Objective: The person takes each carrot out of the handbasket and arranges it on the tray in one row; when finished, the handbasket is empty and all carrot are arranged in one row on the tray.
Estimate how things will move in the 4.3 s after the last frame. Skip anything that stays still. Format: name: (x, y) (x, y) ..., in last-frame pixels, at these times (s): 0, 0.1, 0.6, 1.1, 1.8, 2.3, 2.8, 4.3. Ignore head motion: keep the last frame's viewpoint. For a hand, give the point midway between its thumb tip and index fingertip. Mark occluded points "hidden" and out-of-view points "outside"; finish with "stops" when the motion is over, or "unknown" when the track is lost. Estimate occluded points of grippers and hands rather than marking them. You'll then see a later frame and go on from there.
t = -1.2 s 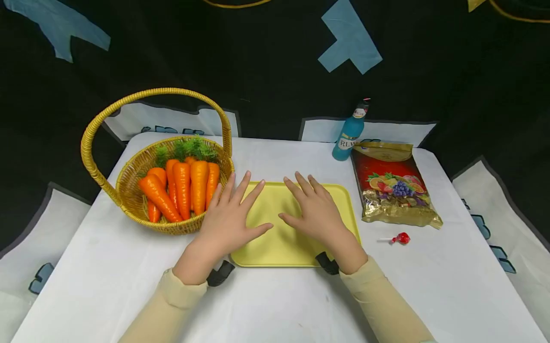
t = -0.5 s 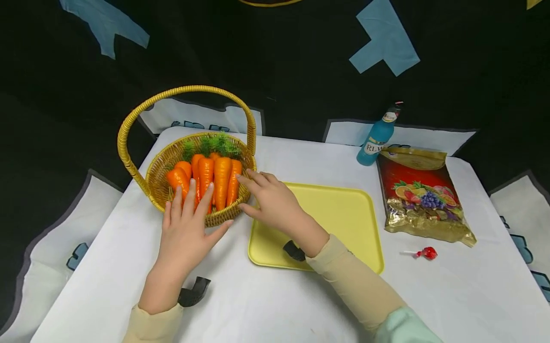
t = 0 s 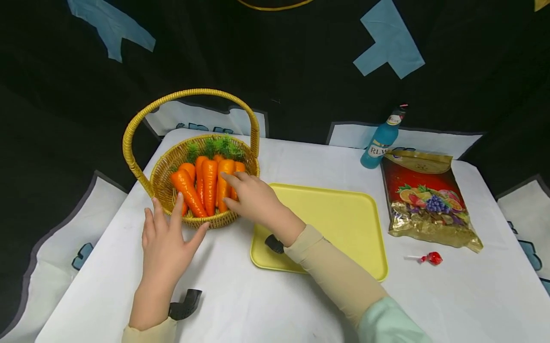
orange carrot: (224, 183) (224, 183) (221, 183) (217, 179) (219, 175) (222, 171) (260, 204) (264, 226)
right hand: (217, 186) (216, 184) (209, 180) (204, 177) (207, 170) (214, 166) (252, 199) (254, 222)

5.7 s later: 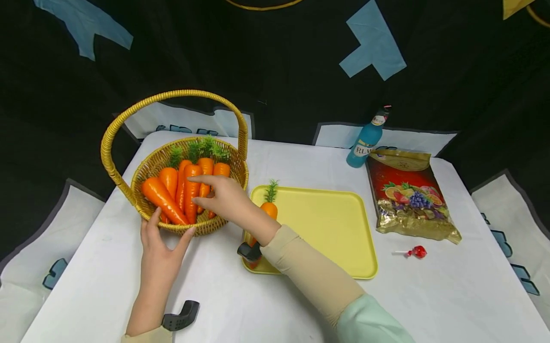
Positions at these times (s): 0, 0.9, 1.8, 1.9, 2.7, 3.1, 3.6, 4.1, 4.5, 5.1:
orange carrot: (192, 191) (185, 191) (194, 176) (212, 184) (297, 233) (285, 235) (276, 234) stops
right hand: (187, 189) (172, 192) (183, 182) (202, 189) (285, 227) (274, 229) (265, 229) (261, 227) stops

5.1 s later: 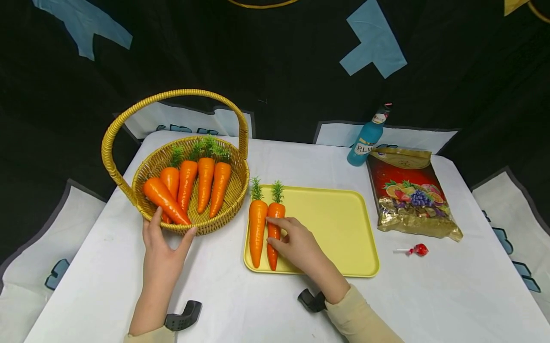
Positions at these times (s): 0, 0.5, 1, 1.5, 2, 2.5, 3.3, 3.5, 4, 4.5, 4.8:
orange carrot: (274, 232) (274, 232) (278, 233) (284, 213) stops
orange carrot: (220, 185) (220, 185) (220, 185) (220, 185) (220, 185) (220, 185) (214, 188) (213, 188) (211, 185) (210, 184) (207, 181)
right hand: (261, 229) (263, 228) (271, 219) (267, 204) (229, 187) (209, 182) (203, 187) (204, 190) (199, 189) (197, 184) (194, 181)

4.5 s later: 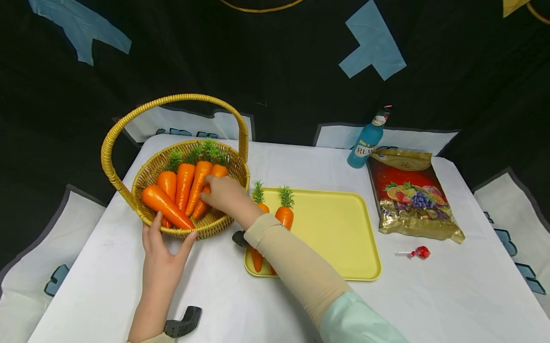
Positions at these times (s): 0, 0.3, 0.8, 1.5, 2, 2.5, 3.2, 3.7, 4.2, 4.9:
orange carrot: (210, 188) (207, 185) (206, 182) (205, 173) (235, 170) (304, 209) (299, 234) (295, 231) (295, 238) (296, 238)
right hand: (197, 188) (194, 185) (194, 184) (195, 177) (225, 179) (294, 209) (288, 230) (282, 226) (282, 232) (283, 236)

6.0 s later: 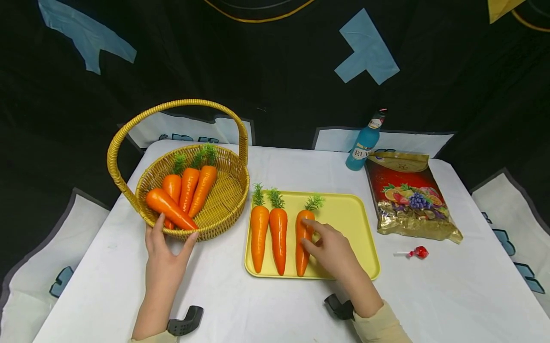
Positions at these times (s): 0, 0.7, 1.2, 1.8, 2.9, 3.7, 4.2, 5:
orange carrot: (169, 208) (169, 208) (169, 208) (169, 208) (169, 208) (166, 205) (169, 200) (203, 180)
right hand: (295, 230) (284, 233) (284, 234) (246, 214) (168, 219) (165, 222) (166, 218) (192, 197)

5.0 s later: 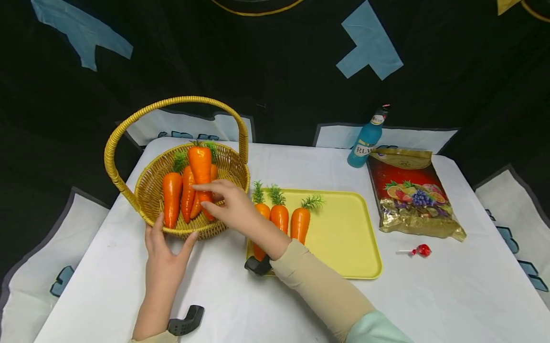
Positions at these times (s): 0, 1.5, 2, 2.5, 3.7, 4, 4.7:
orange carrot: (203, 179) (322, 235) (313, 237) (310, 237) (313, 239) (317, 238) (317, 238)
right hand: (192, 196) (310, 243) (300, 246) (296, 246) (306, 239) (301, 220) (237, 197)

